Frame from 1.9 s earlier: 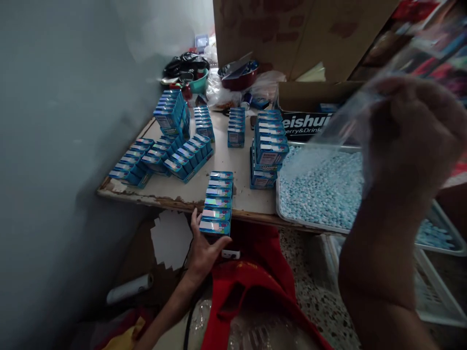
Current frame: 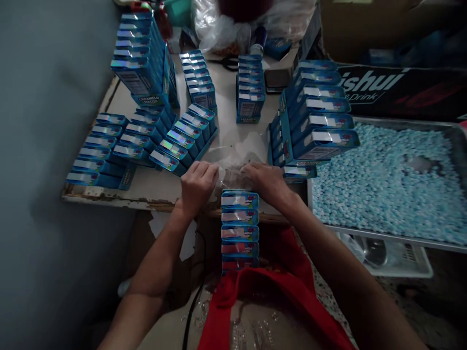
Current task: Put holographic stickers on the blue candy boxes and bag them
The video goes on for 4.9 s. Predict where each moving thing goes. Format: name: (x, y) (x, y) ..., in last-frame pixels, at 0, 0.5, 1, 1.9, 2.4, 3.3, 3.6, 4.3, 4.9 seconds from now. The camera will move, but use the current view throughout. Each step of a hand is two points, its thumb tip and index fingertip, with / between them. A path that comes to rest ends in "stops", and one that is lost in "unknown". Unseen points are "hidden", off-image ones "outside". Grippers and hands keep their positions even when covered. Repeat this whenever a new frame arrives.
tray of blue candy boxes: (240, 230) (240, 230) (240, 230) (240, 230) (240, 230) (240, 230) (240, 230) (240, 230) (258, 242)
clear plastic bag: (233, 165) (240, 166) (238, 168) (236, 169) (235, 170) (239, 171) (233, 172) (231, 179) (254, 225)
left hand: (215, 170)/(216, 171) (217, 181)/(218, 184) (223, 178)/(218, 184) (205, 200)/(207, 194) (209, 195)/(213, 194) (212, 203)/(215, 199) (208, 210)/(210, 208) (210, 212)/(213, 211) (240, 282)/(236, 285)
right hand: (246, 175)/(243, 175) (256, 186)/(255, 190) (256, 185)/(257, 191) (260, 185)/(256, 187) (259, 193)/(258, 194) (256, 209)/(252, 206) (255, 212)/(250, 210) (255, 212)/(255, 215) (289, 291)/(284, 279)

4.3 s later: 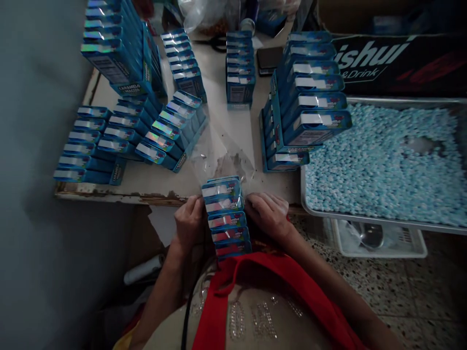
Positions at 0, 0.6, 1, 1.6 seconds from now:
tray of blue candy boxes: (226, 217) (245, 228) (242, 208) (244, 190)
clear plastic bag: (221, 170) (246, 216) (242, 200) (244, 184)
left hand: (202, 204)/(205, 203) (232, 270)/(228, 272) (236, 249)/(225, 220) (234, 233)/(237, 217)
right hand: (246, 203)/(246, 205) (279, 276)/(275, 266) (261, 250)/(264, 216) (256, 228)/(255, 211)

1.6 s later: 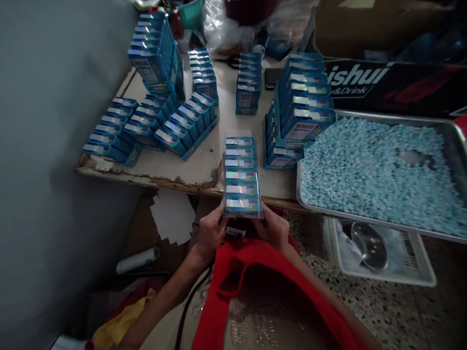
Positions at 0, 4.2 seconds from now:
tray of blue candy boxes: (242, 177) (85, 78)
clear plastic bag: (242, 173) (83, 75)
right hand: (251, 214)/(251, 200) (227, 210)/(221, 192)

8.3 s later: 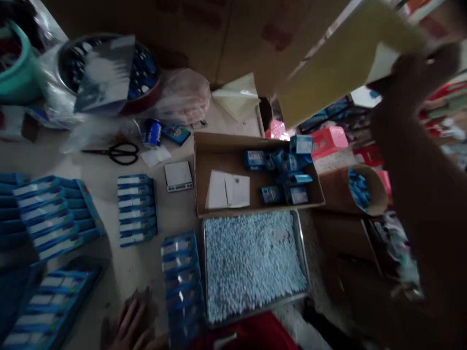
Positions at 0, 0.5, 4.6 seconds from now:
pale yellow sticker backing sheet: hidden (399, 349) outside

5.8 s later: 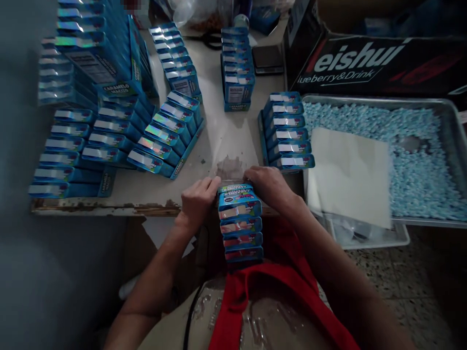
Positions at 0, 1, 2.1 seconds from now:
clear plastic bag: (232, 165) (230, 174) (232, 178)
left hand: (214, 184)/(216, 185) (211, 204)/(212, 204) (210, 216)/(216, 213)
right hand: (249, 178)/(246, 183) (266, 197)/(262, 206) (265, 208)/(265, 216)

